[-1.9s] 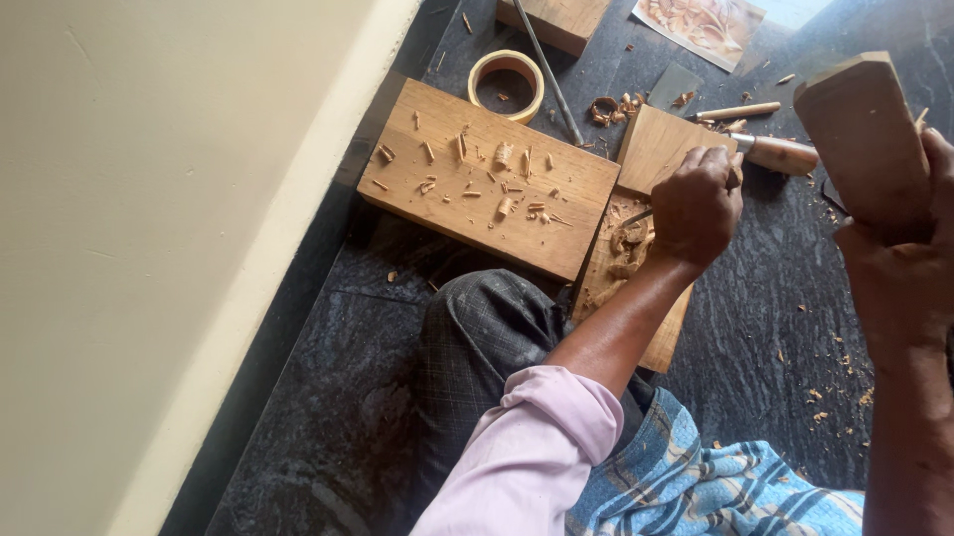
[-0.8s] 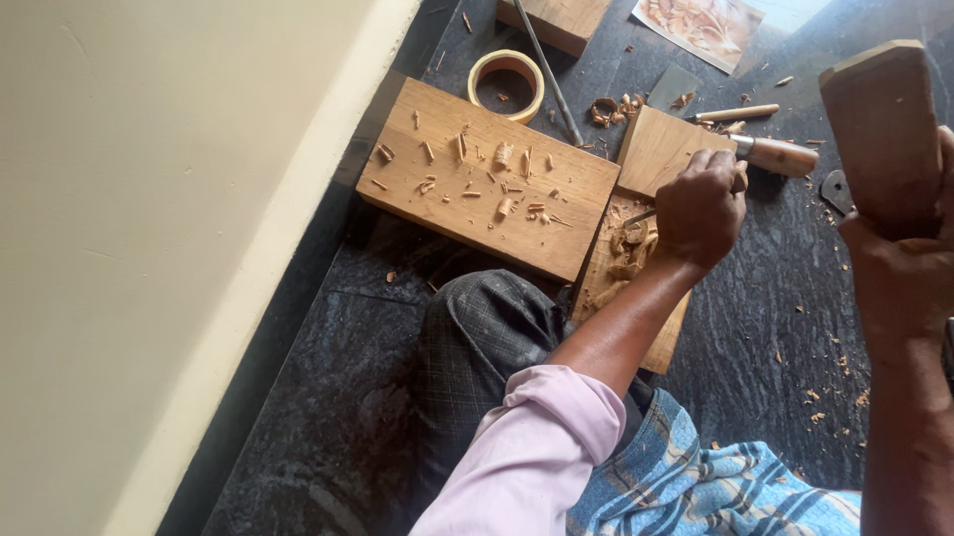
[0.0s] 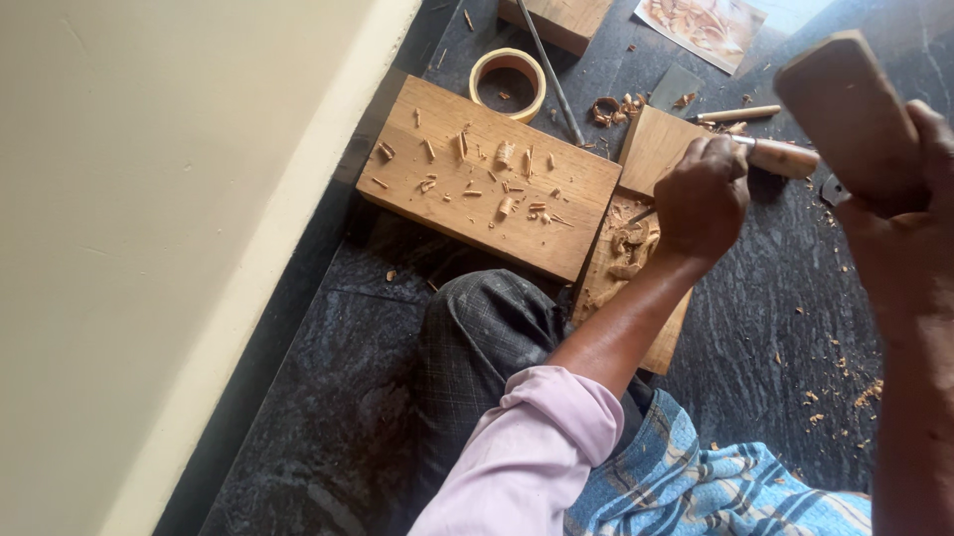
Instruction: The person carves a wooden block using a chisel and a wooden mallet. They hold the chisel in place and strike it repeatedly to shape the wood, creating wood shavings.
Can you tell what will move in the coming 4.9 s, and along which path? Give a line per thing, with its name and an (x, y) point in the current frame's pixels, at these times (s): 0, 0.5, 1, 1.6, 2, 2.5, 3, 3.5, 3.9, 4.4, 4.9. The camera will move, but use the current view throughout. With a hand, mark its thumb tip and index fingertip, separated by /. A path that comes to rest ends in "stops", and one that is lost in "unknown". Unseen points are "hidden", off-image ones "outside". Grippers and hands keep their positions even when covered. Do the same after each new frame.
wooden block mallet: (854, 122) (788, 134) (756, 105) (694, 91) (869, 267) (763, 331) (765, 326) (875, 171) (698, 121) (658, 103) (761, 60)
thin small carving chisel: (647, 214) (637, 216) (628, 216) (609, 140) (597, 183) (609, 159) (613, 178) (617, 159) (610, 152) (603, 150) (620, 189)
left hand: (739, 149)/(733, 161) (716, 149)/(716, 159) (677, 139)/(681, 147) (618, 130)/(615, 128) (592, 129)/(587, 128) (620, 137)/(621, 141) (621, 144)/(623, 146) (624, 141)/(624, 147) (631, 139)/(637, 139) (619, 145)/(616, 149) (635, 142)/(638, 141)
right hand: (846, 198)/(909, 116) (838, 188)/(858, 113) (821, 142)/(810, 84) (756, 101)/(737, 53) (861, 335)/(923, 264) (756, 390)/(794, 341) (760, 390)/(801, 337) (841, 263)/(910, 177) (750, 119)/(724, 78) (733, 111)/(715, 106) (811, 94)/(807, 48)

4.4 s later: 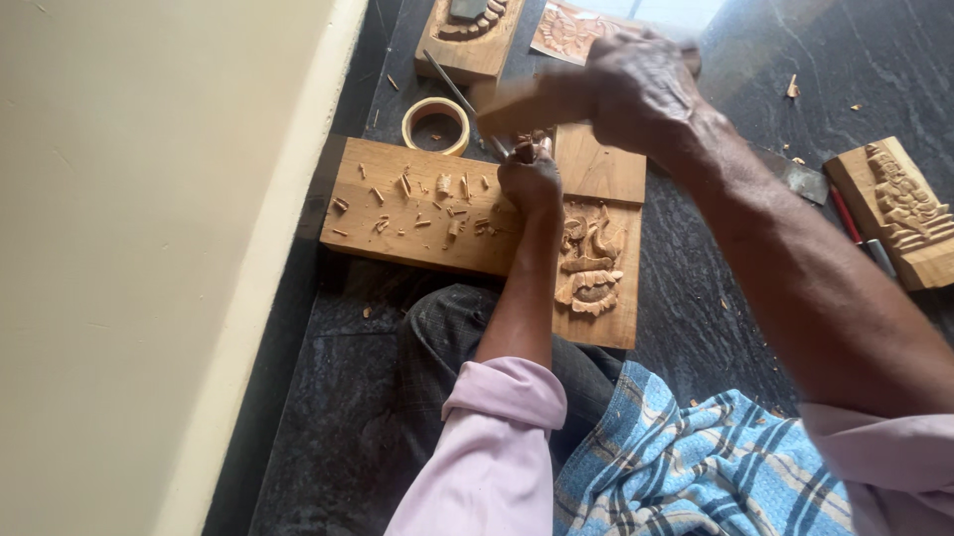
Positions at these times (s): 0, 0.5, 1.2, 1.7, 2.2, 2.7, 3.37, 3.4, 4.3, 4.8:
wooden block mallet: (549, 103) (601, 50) (606, 54) (581, 82) (572, 91) (676, 99) (707, 94) (708, 92) (722, 98) (736, 110)
thin small carving chisel: (526, 153) (547, 182) (541, 165) (548, 142) (536, 150) (558, 171) (572, 148) (576, 149) (601, 163) (591, 152)
left hand: (539, 146)/(538, 149) (547, 140)/(551, 138) (552, 131)/(552, 133) (563, 135)/(557, 139) (557, 147)/(561, 149) (572, 130)/(570, 132) (597, 130)/(590, 132) (600, 131)/(594, 133) (631, 131)/(632, 133) (623, 133)/(621, 136)
right hand: (610, 94)/(595, 93) (651, 66)/(630, 32) (664, 64)/(640, 33) (618, 74)/(601, 59) (626, 77)/(595, 66) (733, 139)/(723, 70) (750, 143)/(756, 59) (751, 142)/(757, 58) (760, 154)/(776, 80) (769, 174)/(790, 101)

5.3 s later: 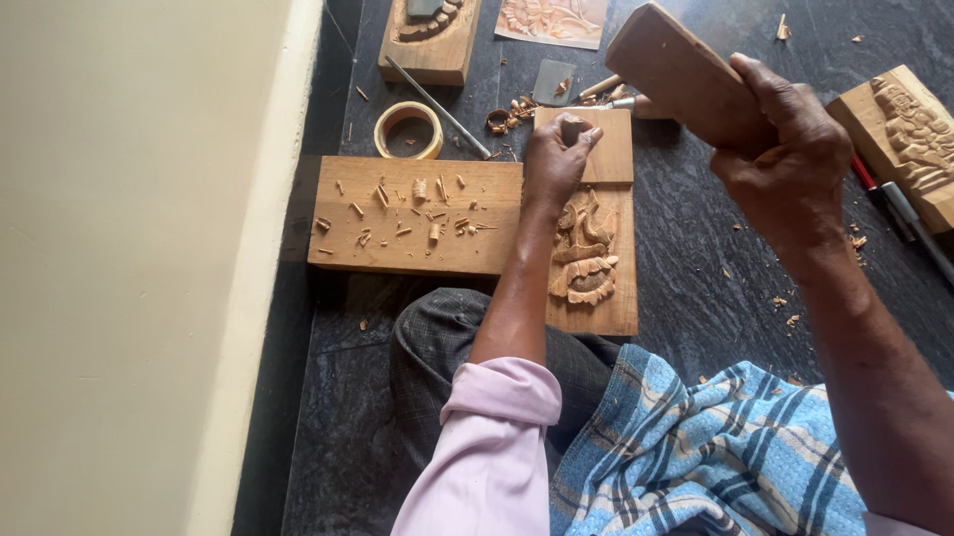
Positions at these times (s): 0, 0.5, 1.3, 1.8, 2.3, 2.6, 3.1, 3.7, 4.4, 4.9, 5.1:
wooden block mallet: (692, 82) (664, 123) (726, 257) (742, 265) (733, 222) (786, 226) (855, 232) (815, 223) (803, 243) (803, 235) (795, 235)
thin small carving chisel: (571, 143) (599, 144) (510, 345) hidden hidden hidden hidden (550, 219) (558, 172) (681, 206) (736, 226)
wooden plank with floral carving: (592, 222) (592, 222) (592, 222) (592, 222) (630, 197) (632, 200) (652, 259) (674, 249) (657, 263) stops
left hand: (597, 133)/(591, 135) (624, 146)/(616, 139) (551, 332)/(559, 323) (690, 191)/(670, 204) (695, 276)/(589, 210) (670, 291)/(616, 208) (616, 251)/(641, 218) (602, 237)/(627, 188) (583, 165)/(584, 162) (700, 214)/(709, 193) (757, 233)/(769, 215)
right hand: (731, 148)/(743, 63) (704, 162)/(701, 94) (718, 306)/(758, 270) (747, 233)/(765, 199) (707, 273)/(776, 224) (743, 245)/(815, 223) (822, 261)/(853, 256) (767, 261)/(794, 259) (786, 286)/(815, 255) (781, 271)/(806, 261) (777, 271)/(809, 263)

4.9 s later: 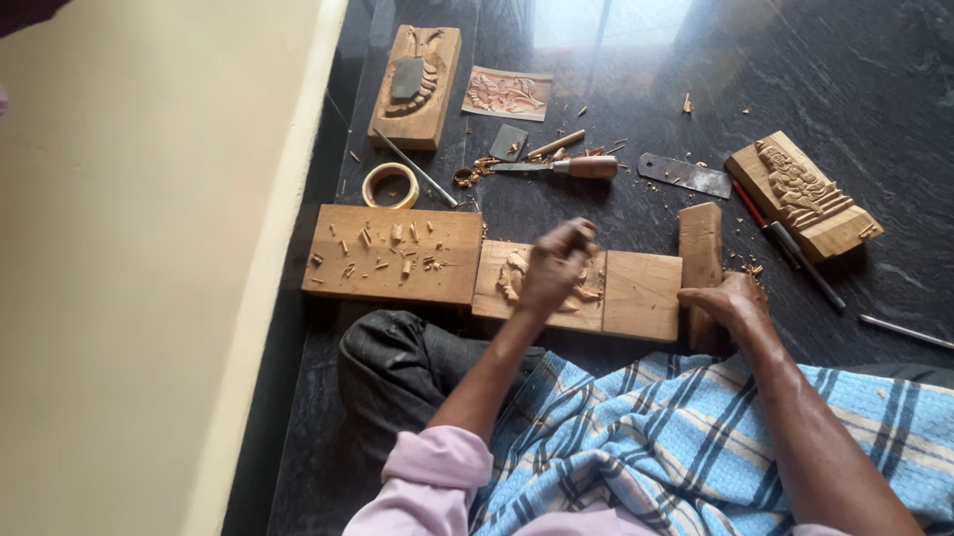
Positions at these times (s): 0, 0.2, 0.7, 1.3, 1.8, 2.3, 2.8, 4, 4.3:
wooden block mallet: (701, 268) (696, 268) (697, 270) (704, 262) (749, 227) (692, 258) (689, 242) (664, 247) (664, 250)
thin small carving chisel: (574, 241) (620, 253) (588, 248) (578, 241) (566, 241) (566, 247) (558, 242) stops
left hand: (588, 247)/(596, 231) (638, 263)/(647, 248) (646, 261)/(660, 238) (650, 245)/(649, 227) (635, 244)/(637, 223) (632, 242)/(635, 235) (621, 233)/(624, 233) (628, 239)/(628, 233) (624, 242)/(628, 231)
right hand: (682, 299)/(709, 291) (681, 299)/(714, 293) (682, 299)/(723, 271) (681, 290)/(731, 253) (709, 263)/(749, 231) (658, 296)/(709, 247) (658, 284)/(712, 226) (654, 286)/(693, 229) (648, 291)/(688, 234)

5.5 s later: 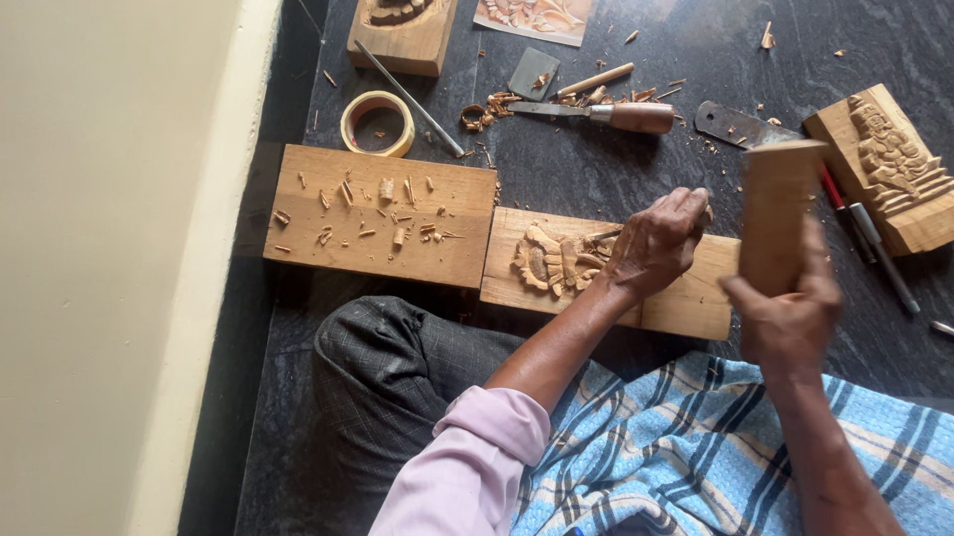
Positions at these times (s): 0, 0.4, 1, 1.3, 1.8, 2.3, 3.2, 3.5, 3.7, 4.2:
wooden block mallet: (775, 226) (795, 232) (825, 216) (884, 206) (928, 247) (926, 241) (859, 212) (897, 212) (873, 216) (893, 201)
thin small carving chisel: (616, 232) (573, 183) (558, 207) stops
flat chisel with thick wooden handle: (599, 113) (599, 113) (605, 114) (687, 220) (724, 241) (706, 231) (703, 218) (701, 217) (699, 218) (696, 207)
left hand: (690, 220)/(703, 196) (626, 168)/(626, 184) (630, 113)/(639, 85) (766, 234)/(755, 168) (797, 258)/(814, 198) (786, 242)/(788, 190) (768, 223)/(766, 196) (768, 213)/(763, 195) (766, 212)/(765, 192) (758, 199)/(758, 175)
right hand: (719, 280)/(790, 215) (736, 268)/(802, 212) (761, 244)/(813, 209) (808, 234)/(862, 201) (879, 243)/(887, 252) (872, 248)/(887, 254) (803, 270)/(871, 216) (824, 267)/(854, 255) (829, 274)/(889, 243) (837, 267)/(860, 257)

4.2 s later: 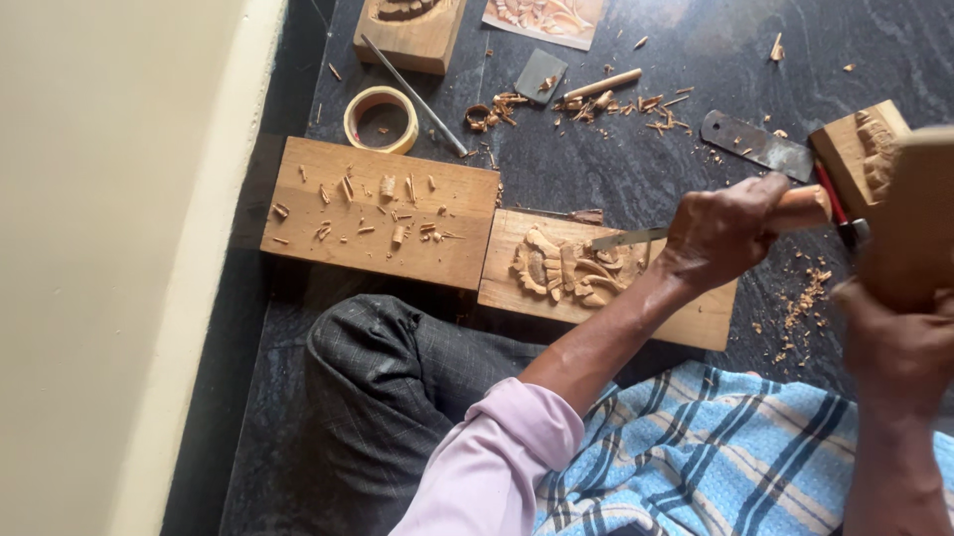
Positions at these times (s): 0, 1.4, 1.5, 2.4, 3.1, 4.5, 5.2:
wooden block mallet: (914, 226) (879, 208) (908, 216) (899, 326) (897, 317) (866, 173) (837, 112)
flat chisel with thick wooden handle: (713, 223) (703, 220) (702, 221) (780, 255) (715, 238) (704, 204) (696, 179)
left hand: (775, 217)/(777, 193) (759, 220)/(768, 179) (761, 221)/(767, 183) (879, 271)/(879, 200) (808, 244)/(795, 191) (773, 186)/(765, 140) (745, 150)/(742, 123)
right hand: (851, 291)/(876, 281) (852, 279)/(863, 274) (856, 285)/(868, 278) (912, 280)/(890, 272) (898, 301)/(890, 306) (821, 241)/(848, 225) (683, 145)/(702, 133)

